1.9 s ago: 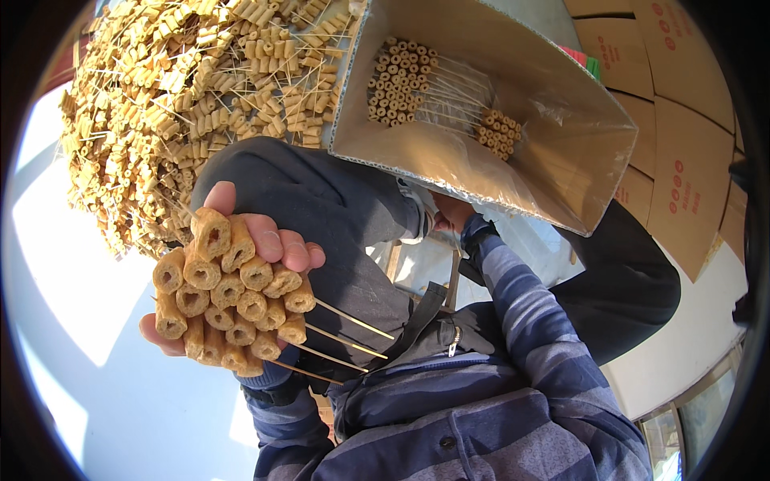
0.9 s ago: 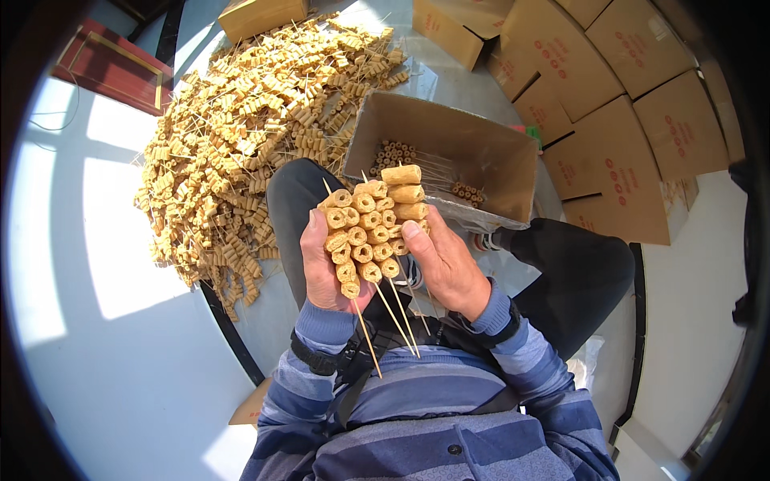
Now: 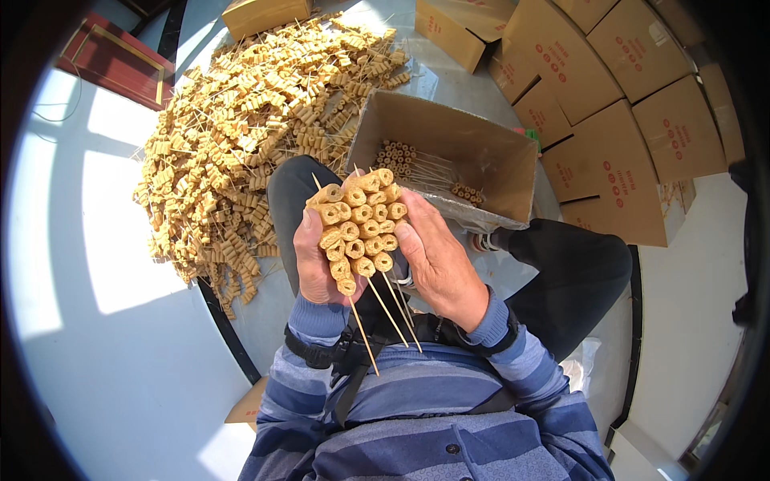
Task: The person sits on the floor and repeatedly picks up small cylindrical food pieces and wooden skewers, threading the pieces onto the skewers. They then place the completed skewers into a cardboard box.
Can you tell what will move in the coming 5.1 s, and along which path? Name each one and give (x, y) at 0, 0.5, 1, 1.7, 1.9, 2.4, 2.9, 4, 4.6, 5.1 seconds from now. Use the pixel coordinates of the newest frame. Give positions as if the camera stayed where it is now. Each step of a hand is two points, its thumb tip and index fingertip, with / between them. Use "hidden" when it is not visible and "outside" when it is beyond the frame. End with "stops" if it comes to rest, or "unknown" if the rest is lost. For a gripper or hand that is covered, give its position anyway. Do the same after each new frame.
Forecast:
bundle of skewered tan food rolls: (359, 226) (356, 216) (387, 207) (459, 178) (474, 140) (508, 145) (481, 195) (463, 198) (460, 203) (466, 198)
open plastic-lined cardboard box: (445, 160) (445, 160) (445, 160) (445, 160) (445, 160) (445, 160) (434, 177) stops
left hand: (295, 206)/(355, 178) (307, 208)/(372, 182) (376, 226)/(402, 180) (470, 195)/(454, 165) (500, 150)/(468, 120) (513, 164)/(498, 122) (478, 208)/(474, 180) (457, 190)/(473, 175) (463, 198)/(462, 178) (477, 193)/(475, 177)
right hand: (402, 231)/(406, 193) (348, 269)/(390, 185) (389, 249)/(421, 178) (466, 231)/(478, 166) (505, 256)/(513, 209) (548, 200)/(551, 189) (520, 217)/(524, 225) (519, 230)/(519, 225) stops

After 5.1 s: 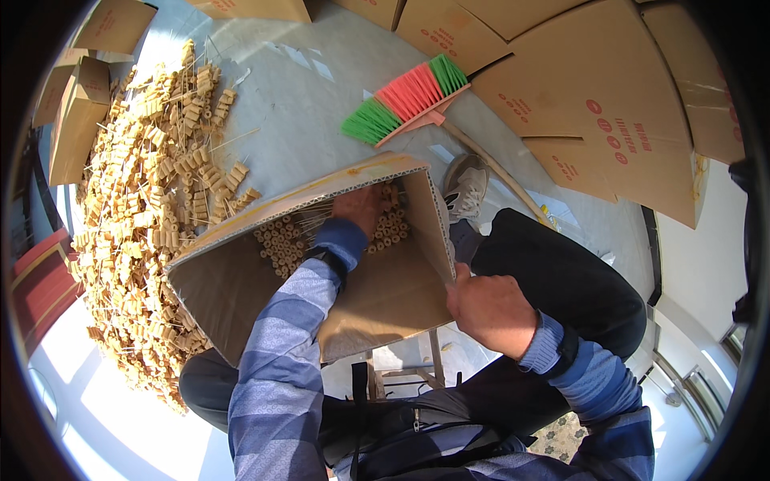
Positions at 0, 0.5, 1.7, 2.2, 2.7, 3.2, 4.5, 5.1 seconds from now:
bundle of skewered tan food rolls: (387, 216) (385, 214) (370, 191) (365, 193) (365, 189) (363, 189) (358, 196) (358, 196)
left hand: (399, 204)/(387, 175) (385, 198)/(371, 169) (380, 212)/(384, 184) (385, 215)/(387, 197) (389, 214)/(390, 194) (397, 205)/(394, 188) (367, 247)/(348, 253) (367, 242)/(359, 241)
right hand: (466, 294)/(465, 279) (451, 288)/(464, 282) (446, 283)/(460, 277) (446, 284)/(462, 276) (450, 281)/(464, 274) (447, 279)/(463, 271) (450, 284)/(457, 275) (452, 286)/(458, 274)

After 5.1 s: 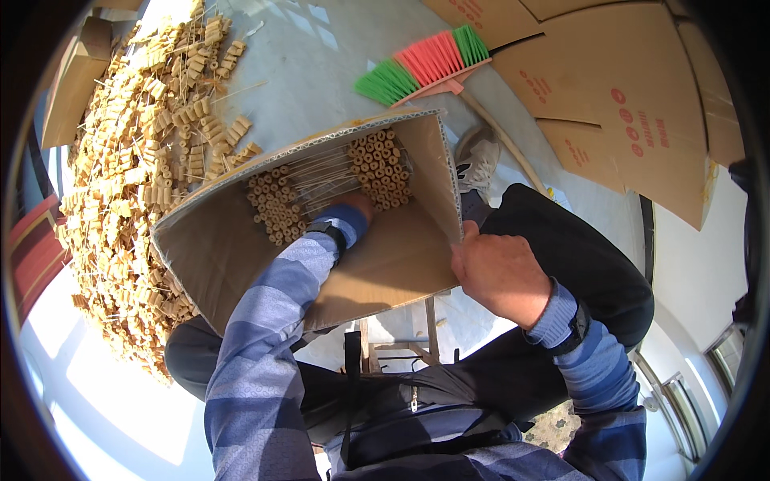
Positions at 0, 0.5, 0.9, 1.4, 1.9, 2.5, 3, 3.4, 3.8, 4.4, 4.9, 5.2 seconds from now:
open plastic-lined cardboard box: (322, 216) (319, 196) (322, 176) stops
bundle of skewered tan food rolls: hidden hidden hidden hidden hidden hidden (246, 269) (220, 280) (154, 380) (234, 472) (256, 475) (277, 479)
left hand: (369, 208)/(361, 206) (246, 232)/(244, 220) (152, 367)/(155, 359) (235, 306)/(227, 307) (222, 268)/(218, 276) (236, 278)/(250, 287) (257, 276)/(259, 282) (242, 295)/(247, 291) (187, 400)/(196, 396) (309, 472)/(322, 464) outside/(198, 462) outside/(216, 463)
right hand: (468, 254)/(474, 243) (461, 225)/(478, 220) (455, 299)/(472, 263) (388, 328)/(389, 307) (394, 322)/(395, 303) (398, 323)/(398, 303) (400, 320)/(401, 299) (389, 329)/(389, 307) (304, 405)/(297, 380) outside/(235, 461) (300, 480)/(293, 446) outside/(312, 466)

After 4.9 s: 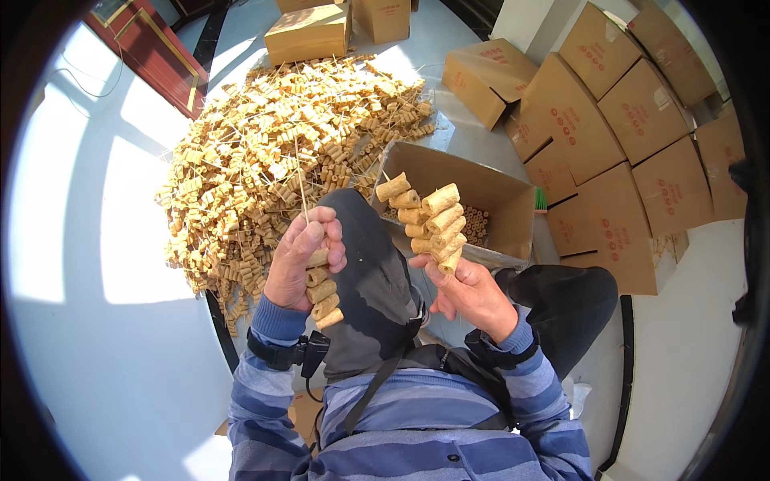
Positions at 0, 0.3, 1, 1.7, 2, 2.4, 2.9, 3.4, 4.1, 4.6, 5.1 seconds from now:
bundle of skewered tan food rolls: (427, 222) (419, 249) (389, 295) (476, 224) (477, 201) (461, 201) (462, 211) (474, 217) (384, 214) (456, 227) (463, 231)
left hand: (313, 226)/(329, 215) (372, 212)/(385, 210) (417, 308)/(426, 331) (272, 251)/(276, 252) (313, 289)/(319, 297) (322, 291)/(321, 296) (351, 294)/(344, 298) (342, 287)/(344, 292) (368, 264)/(379, 262) (442, 276)/(449, 255) (384, 201)/(417, 190)
right hand: (433, 263)/(414, 267) (430, 291)/(401, 304) (434, 294)/(423, 283) (477, 274)/(470, 286) (478, 246)/(473, 264) (460, 244)/(456, 260) (461, 257)/(455, 270) (472, 266)/(465, 279) (428, 276)/(414, 284) (468, 288)/(452, 295) (468, 290)/(453, 297)

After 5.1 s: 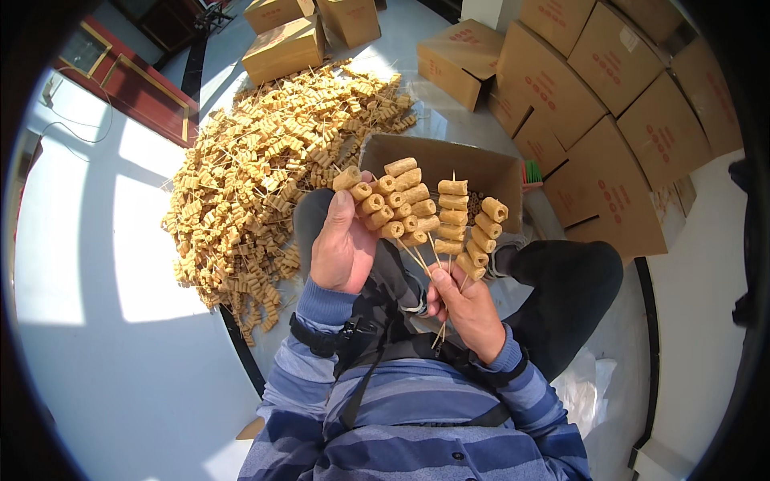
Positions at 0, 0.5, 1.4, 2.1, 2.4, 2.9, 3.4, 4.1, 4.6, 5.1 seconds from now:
bundle of skewered tan food rolls: (421, 210) (418, 216) (399, 220) (384, 233) (396, 234) (392, 238) (391, 236) (387, 225) (407, 150) (433, 172)
left hand: (334, 193)/(368, 178) (343, 205)/(369, 184) (321, 206)/(341, 179) (325, 223)/(356, 202) (341, 229)/(374, 206) (343, 229)/(384, 209) (345, 227)/(384, 200) (344, 207)/(386, 186) (410, 138)/(418, 129) (443, 164)/(438, 159)
right hand: (438, 270)/(426, 279) (435, 269)/(423, 278) (423, 272)/(412, 274) (419, 277)/(403, 283) (425, 269)/(414, 276) (422, 271)/(412, 282) (419, 281)/(414, 297) (428, 310)/(417, 284) (532, 297)/(518, 275) (533, 270)/(516, 254)

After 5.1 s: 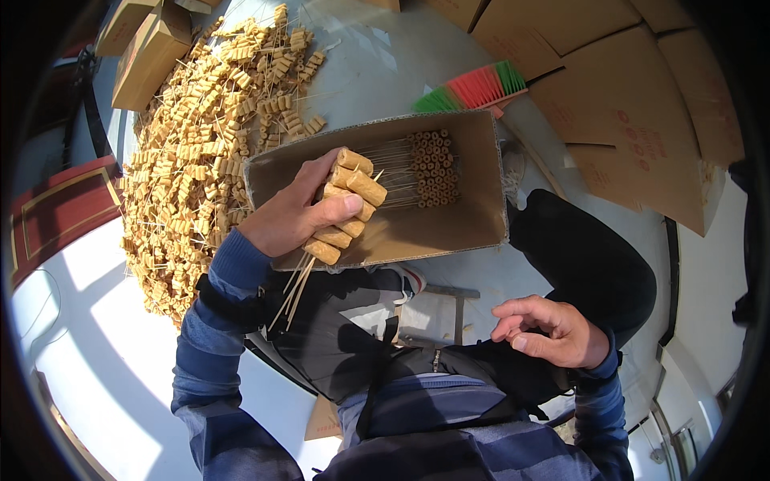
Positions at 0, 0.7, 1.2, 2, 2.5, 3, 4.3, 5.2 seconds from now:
bundle of skewered tan food rolls: (345, 204) (216, 451) outside (258, 428) outside hidden (401, 194) (394, 200)
left hand: (353, 198)/(351, 160) (214, 480)/(199, 404) outside/(225, 460) (253, 432)/(245, 414) outside unknown
right hand: (517, 344)/(497, 311) (537, 418)/(536, 426) (503, 418)/(501, 413) (529, 402)/(534, 395) (538, 400)/(544, 392) (496, 447)/(495, 424) (479, 320)/(475, 292) (479, 321)/(470, 288)

